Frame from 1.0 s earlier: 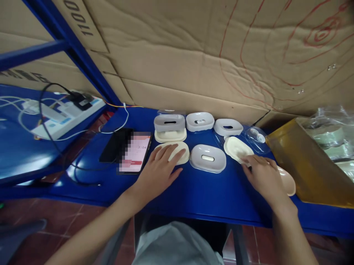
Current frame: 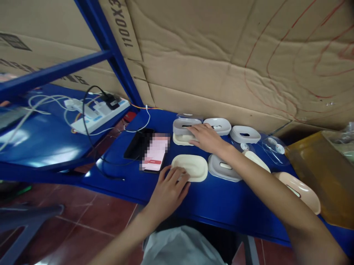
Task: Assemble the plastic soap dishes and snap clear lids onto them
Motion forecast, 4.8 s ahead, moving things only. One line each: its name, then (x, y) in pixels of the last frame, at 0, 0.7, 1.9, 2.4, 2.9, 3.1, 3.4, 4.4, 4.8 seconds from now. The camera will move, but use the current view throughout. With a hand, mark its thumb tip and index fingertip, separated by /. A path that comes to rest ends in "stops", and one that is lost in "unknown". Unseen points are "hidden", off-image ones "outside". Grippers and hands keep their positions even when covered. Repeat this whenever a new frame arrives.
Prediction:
gray slotted soap dish: (225, 168) (225, 168) (221, 202) (223, 194) (218, 195) (217, 194) (216, 191) (220, 182) (222, 163)
clear lid with sticker: (275, 147) (275, 147) hidden (228, 192) (219, 195) (218, 193) (217, 190) (222, 180) (224, 162)
left hand: (187, 180)/(190, 178) (186, 177)/(190, 174) (203, 214)/(209, 211) (205, 205)/(212, 183) (203, 206)/(209, 181) (203, 206)/(207, 177) (203, 207)/(207, 178) (193, 190)/(197, 170) (171, 173)/(165, 154)

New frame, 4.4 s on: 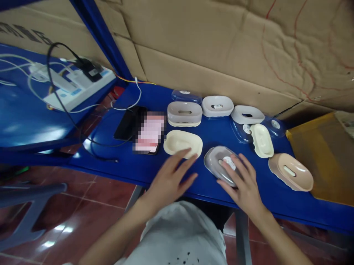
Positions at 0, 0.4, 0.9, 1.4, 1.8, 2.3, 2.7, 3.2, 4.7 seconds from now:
cream soap dish base: (183, 144) (183, 144) (183, 144) (189, 148) (195, 151) (202, 157) (199, 152) (182, 137) (182, 137)
gray slotted soap dish: (221, 164) (225, 146) (226, 126) stops
peach slotted dish insert: (291, 172) (291, 172) (291, 170) (245, 167) (247, 162) (288, 158) (289, 158) (294, 162) (266, 151)
cream soap dish base: hidden hidden hidden hidden hidden (243, 176) (243, 176) (243, 175) (228, 182)
cream soap dish base: (262, 141) (262, 141) (262, 141) (262, 141) (262, 141) (262, 141) (262, 141) (253, 141) (235, 152)
clear lid with sticker: (223, 163) (227, 144) (227, 124) stops
left hand: (192, 172)/(197, 152) (168, 155)/(160, 135) (195, 168)/(200, 153) (201, 175)/(210, 164) (196, 165)/(203, 151) (201, 170)/(206, 156) (207, 155)/(216, 142) (229, 181)/(235, 168) (226, 196)/(221, 195)
right hand: (221, 180)/(222, 165) (222, 159)/(222, 140) (286, 180)/(297, 164) (246, 183)/(240, 173) (246, 178)/(240, 165) (277, 173)/(278, 163) (279, 171)/(280, 157) (249, 153)/(242, 149) (264, 165)/(260, 156)

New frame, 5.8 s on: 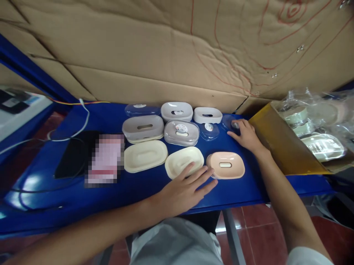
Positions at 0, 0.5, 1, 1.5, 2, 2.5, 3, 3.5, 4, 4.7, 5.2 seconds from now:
peach slotted dish insert: (226, 165) (226, 165) (225, 165) (225, 159) (233, 148) stops
cream soap dish base: (185, 163) (184, 162) (184, 161) (185, 160) (184, 162) (188, 161) (188, 161) (189, 173) hidden hidden hidden
light gray slotted dish insert: (208, 116) (208, 116) (208, 116) (208, 116) (208, 116) (205, 115) (194, 167) (189, 173) (190, 174) (189, 176) (187, 178)
clear lid with sticker: (232, 124) (228, 164) (226, 163) (226, 159) (234, 147) stops
clear lid with sticker: (209, 131) (209, 131) (209, 131) (209, 131) (209, 131) (209, 131) (209, 131) (207, 127) (223, 121) (191, 174) (190, 175)
left hand: (203, 193)/(216, 182) (204, 191)/(213, 173) (198, 182)/(204, 169) (185, 165)/(192, 155) (152, 182)/(157, 169) (173, 185)/(179, 172) (174, 190)/(172, 180) (177, 190)/(178, 182) (185, 190)/(188, 180) (178, 194)/(177, 178) (178, 198)/(177, 179)
right hand: (228, 132)/(232, 121) (235, 179)/(232, 162) (232, 178)/(228, 163) (232, 174)/(227, 161) (194, 178)/(183, 168) (207, 120)/(205, 117) (206, 184)/(189, 178) (203, 152)/(199, 139) (217, 133)/(225, 116) (206, 187)/(193, 173) (196, 193)/(187, 176)

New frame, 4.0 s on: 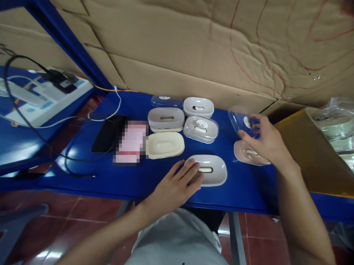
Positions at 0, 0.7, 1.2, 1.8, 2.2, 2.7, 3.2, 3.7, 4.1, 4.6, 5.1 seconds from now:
cream soap dish base: (165, 145) (165, 145) (165, 145) (165, 145) (165, 145) (165, 145) (165, 145) (165, 145) (164, 145) (179, 159) (178, 160)
light gray slotted dish insert: (206, 170) (205, 171) (203, 173) (202, 173) (205, 176) (205, 177) (205, 175) (205, 177) (211, 168) (231, 142) (232, 142)
clear lid with sticker: (244, 123) (206, 170) (205, 171) (204, 172) (207, 175) (207, 176) (206, 175) (206, 177) (213, 167) (232, 140) (234, 140)
left hand: (199, 185)/(203, 176) (192, 187)/(194, 171) (192, 191)/(193, 172) (191, 189)/(191, 171) (188, 189)/(191, 163) (193, 193)/(199, 172) (190, 192)/(198, 177) (189, 191)/(195, 181) (180, 177)/(185, 164) (179, 173)/(186, 163) (163, 133)/(166, 124)
right hand: (237, 134)/(248, 118) (219, 186)/(209, 170) (209, 190)/(202, 172) (207, 193)/(198, 176) (210, 193)/(202, 177) (216, 195)/(212, 170) (219, 192)/(215, 176) (219, 190)/(212, 181) (223, 183)/(220, 172) (228, 157)/(233, 141) (196, 173)/(188, 160)

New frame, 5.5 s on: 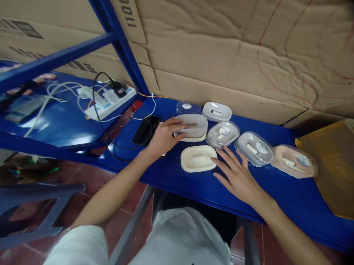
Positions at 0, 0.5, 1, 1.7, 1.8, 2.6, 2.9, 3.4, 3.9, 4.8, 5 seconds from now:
cream soap dish base: (199, 158) (197, 157) (206, 161) hidden hidden hidden hidden hidden hidden hidden hidden
gray slotted dish insert: (191, 126) (197, 156) (206, 161) (213, 177) (214, 176) (215, 175) (215, 175) (215, 175) (218, 177) (257, 149) (257, 148)
cream soap dish base: (192, 138) (192, 138) (192, 138) (192, 138) (192, 138) (192, 138) (192, 138) (192, 138) (192, 138) (195, 144) (197, 146)
clear lid with sticker: (188, 108) (188, 108) (188, 108) (188, 108) (188, 108) (189, 109) (195, 130) (214, 173) (218, 175) (258, 147) (258, 146)
left hand: (186, 134)/(188, 127) (189, 169)/(194, 161) (196, 175)/(198, 167) (199, 190)/(207, 190) (200, 191)/(207, 190) (188, 117)/(190, 105) (197, 140)/(193, 125) (207, 189)/(208, 176) (207, 187)/(213, 179) (188, 156)/(194, 153) (189, 156)/(195, 154)
right hand: (217, 172)/(212, 160) (217, 171)/(211, 157) (226, 174)/(219, 166) (233, 196)/(221, 193) (232, 196)/(221, 193) (235, 167)/(230, 158) (230, 177)/(231, 161) (232, 191)/(224, 183) (235, 193)/(226, 187) (255, 168)/(263, 151) (227, 170)/(220, 155)

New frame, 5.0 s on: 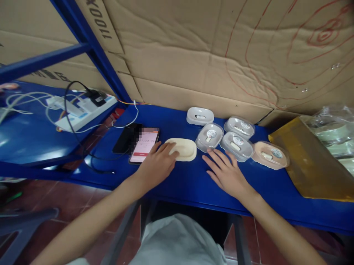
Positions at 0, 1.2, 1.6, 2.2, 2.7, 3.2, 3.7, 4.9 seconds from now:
cream soap dish base: (180, 149) (179, 145) (182, 145) (193, 155) (195, 155) (195, 156) (194, 160) (196, 171)
light gray slotted dish insert: (200, 116) (199, 171) (198, 171) (202, 160) (200, 158) (195, 158) (195, 161) (196, 172)
left hand: (174, 160)/(180, 158) (187, 182)/(194, 176) (173, 151)/(182, 136) (190, 170)/(200, 155) (185, 167)/(189, 162) (185, 167)/(187, 166) (187, 175)/(186, 171) (174, 186)/(179, 183)
right hand: (210, 169)/(203, 156) (212, 163)/(203, 157) (202, 185)/(197, 165) (205, 177)/(203, 156) (207, 177)/(204, 163) (206, 175)/(203, 168) (206, 173)/(203, 170) unknown

